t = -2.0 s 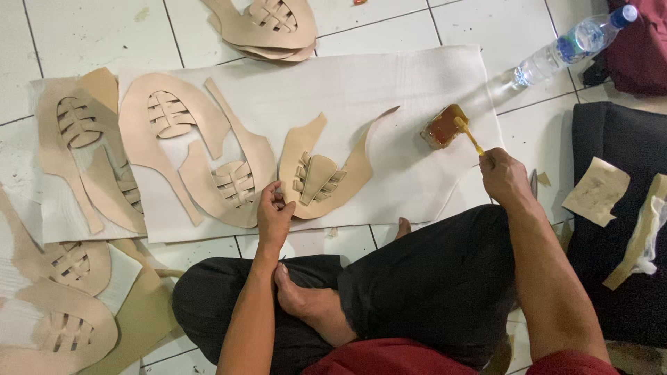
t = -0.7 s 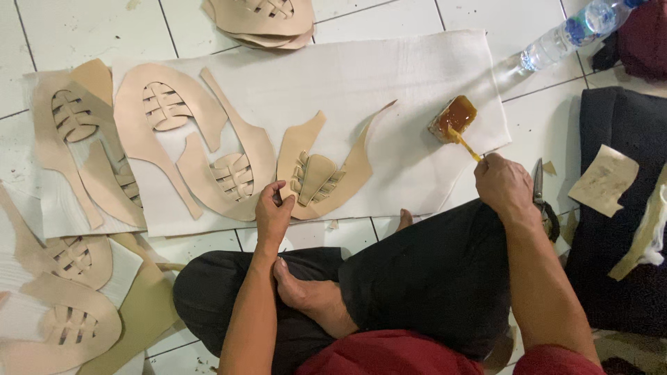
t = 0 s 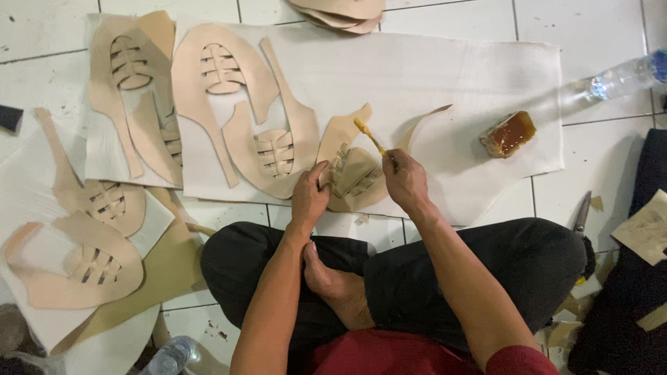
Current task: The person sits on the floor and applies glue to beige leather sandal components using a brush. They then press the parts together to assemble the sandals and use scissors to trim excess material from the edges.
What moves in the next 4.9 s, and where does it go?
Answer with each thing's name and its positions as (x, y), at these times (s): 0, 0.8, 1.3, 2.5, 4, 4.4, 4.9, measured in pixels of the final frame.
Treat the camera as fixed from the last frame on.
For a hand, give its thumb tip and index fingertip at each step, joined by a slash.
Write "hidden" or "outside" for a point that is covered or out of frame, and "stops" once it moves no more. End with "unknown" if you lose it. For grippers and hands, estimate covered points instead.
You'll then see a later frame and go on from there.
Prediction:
yellow glue brush: (373, 140) (473, 132) (533, 140) (532, 161) stops
beige leather sandal upper: (356, 173) (361, 175) (363, 174) (341, 163) (381, 255) (368, 252) (374, 263)
yellow-handled scissors: (580, 233) (580, 233) (580, 233) (580, 233) (427, 256) (412, 304) (411, 296)
left hand: (329, 190)/(326, 168) (333, 186)/(312, 165) (333, 188)/(314, 167) (383, 175)/(370, 151) (387, 251)/(382, 209) (379, 252)/(384, 211) (383, 256)/(388, 214)
right hand: (388, 163)/(387, 161) (469, 162)/(458, 160) (532, 162)/(525, 164) (578, 263)/(578, 265) (406, 272)/(403, 271) (415, 328)/(380, 319) (414, 318)/(397, 321)

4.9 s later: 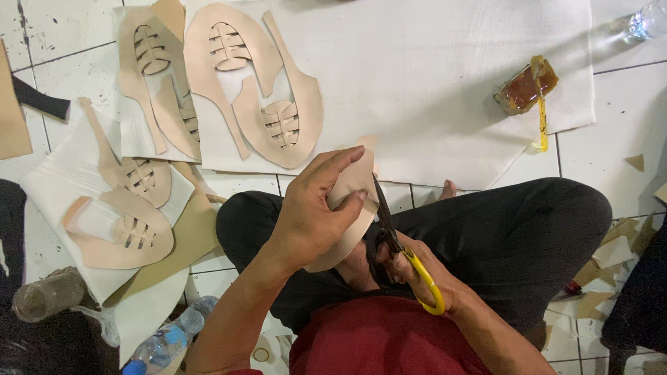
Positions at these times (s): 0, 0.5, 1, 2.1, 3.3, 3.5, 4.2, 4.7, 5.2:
beige leather sandal upper: (350, 203) (353, 205) (354, 200) (376, 208) (381, 199) (368, 187) (369, 214) (368, 207) (284, 193)
yellow-handled scissors: (394, 240) (395, 240) (397, 237) (406, 233) (410, 229) (405, 226) (414, 221) (422, 222) (627, 250)
left hand: (360, 197)/(362, 154) (359, 196)/(361, 155) (358, 185)/(360, 154) (373, 188)/(375, 151) (378, 183)/(372, 155) (370, 186)/(369, 160) (372, 195)/(377, 172) (366, 195)/(370, 171) (294, 217)/(274, 159)
right hand: (397, 261)/(389, 269) (396, 260)/(389, 274) (393, 255)/(396, 275) (397, 244)/(395, 263) (391, 240)/(373, 229) (396, 247)/(377, 229) (403, 236)/(400, 253) (412, 243)/(416, 253) (618, 247)/(627, 275)

